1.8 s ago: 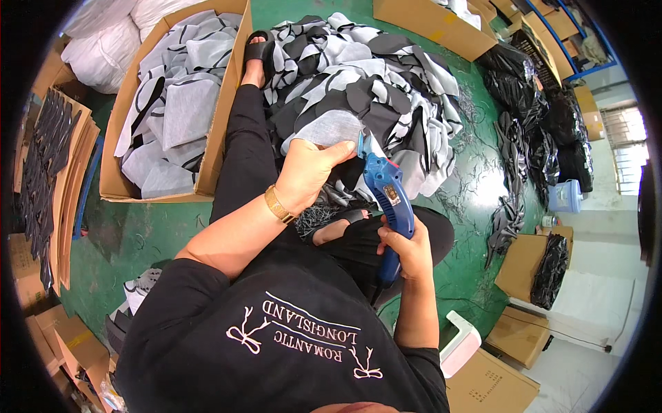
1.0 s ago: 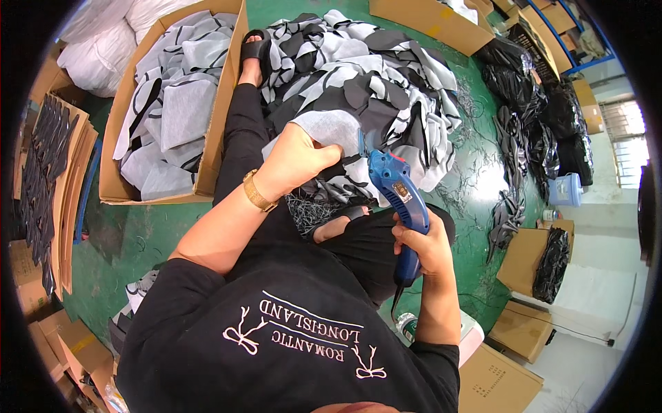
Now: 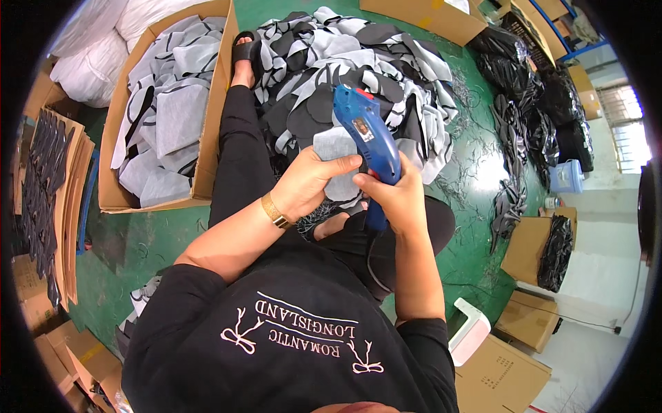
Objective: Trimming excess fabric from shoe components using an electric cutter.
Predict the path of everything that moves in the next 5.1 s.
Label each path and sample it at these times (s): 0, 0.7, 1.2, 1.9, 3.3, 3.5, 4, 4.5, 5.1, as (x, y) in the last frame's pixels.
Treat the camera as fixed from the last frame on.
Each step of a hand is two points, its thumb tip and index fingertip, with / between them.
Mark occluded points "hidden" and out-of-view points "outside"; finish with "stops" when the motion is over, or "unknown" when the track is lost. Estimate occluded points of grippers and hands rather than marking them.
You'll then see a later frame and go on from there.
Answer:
blue electric cutter: (370, 136) (392, 209) (391, 216) (392, 201) (391, 204) (392, 204) (395, 197) (422, 165) (417, 147)
gray fabric shoe piece with black edge: (338, 160) (335, 143) (326, 142) (333, 143) (330, 166) (329, 176) (323, 190) (273, 129) (176, 136)
left hand: (356, 159)/(362, 146) (342, 153)/(349, 139) (335, 143)/(340, 128) (341, 160)/(345, 144) (334, 153)/(340, 144) (335, 155)/(341, 148) (332, 176)/(342, 167) (222, 116)/(224, 104) (279, 116)/(279, 112)
right hand: (359, 178)/(371, 163) (389, 243)/(384, 232) (385, 244)/(392, 229) (383, 228)/(392, 216) (388, 238)/(389, 221) (389, 237)/(389, 221) (392, 230)/(392, 212) (411, 192)/(408, 182) (412, 166)/(406, 163)

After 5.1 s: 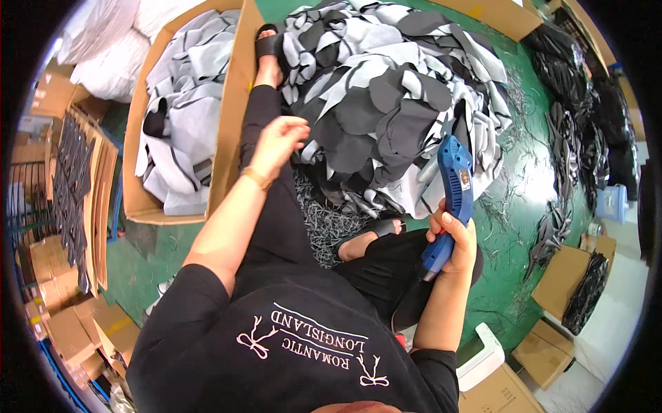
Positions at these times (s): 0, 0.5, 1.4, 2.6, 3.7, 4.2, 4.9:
blue electric cutter: (457, 188) (461, 182) (418, 193) (414, 195) (371, 199) (410, 245) (388, 249)
gray fabric shoe piece with black edge: (336, 91) (347, 79) (354, 265) (330, 265) (308, 217) (289, 180) (285, 182)
left hand: (301, 129)/(303, 123) (337, 100)/(331, 96) (343, 250)/(362, 222) (357, 209)/(377, 225) (336, 221)/(347, 202) (316, 181)/(322, 163) (324, 191)/(326, 175)
right hand: (446, 216)/(441, 204) (453, 207)/(448, 200) (398, 221)/(405, 202) (387, 233)/(401, 205) (346, 243)/(377, 215) (392, 280)/(404, 257) (376, 282)/(389, 261)

